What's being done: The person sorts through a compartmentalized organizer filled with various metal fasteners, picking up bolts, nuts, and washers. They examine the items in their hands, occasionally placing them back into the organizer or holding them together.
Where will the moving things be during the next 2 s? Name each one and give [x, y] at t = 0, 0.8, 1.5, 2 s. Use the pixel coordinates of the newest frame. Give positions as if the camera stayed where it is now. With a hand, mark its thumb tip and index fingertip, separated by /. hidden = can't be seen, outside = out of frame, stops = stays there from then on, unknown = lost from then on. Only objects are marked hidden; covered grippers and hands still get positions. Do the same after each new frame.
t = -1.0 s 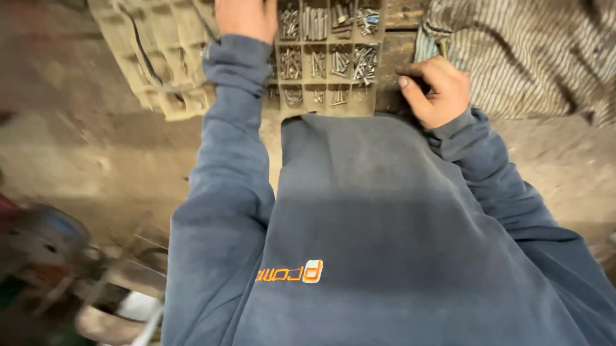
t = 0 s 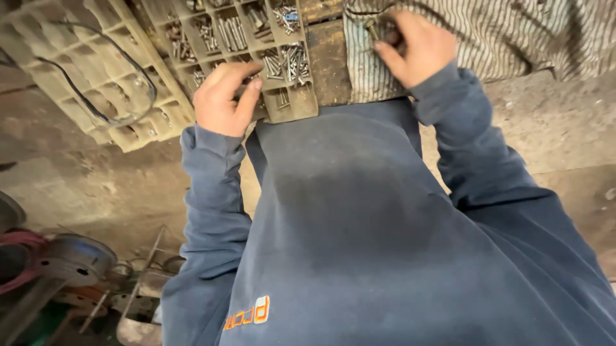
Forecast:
brass-colored hex bolt: [372, 31] [346, 110] [330, 115] [332, 118]
left hand: [254, 79]/[252, 65] [334, 145]/[330, 117] [320, 140]/[318, 122] [321, 140]/[318, 122]
right hand: [382, 45]/[392, 23] [364, 106]/[379, 92] [351, 115]/[359, 87] [351, 116]/[359, 93]

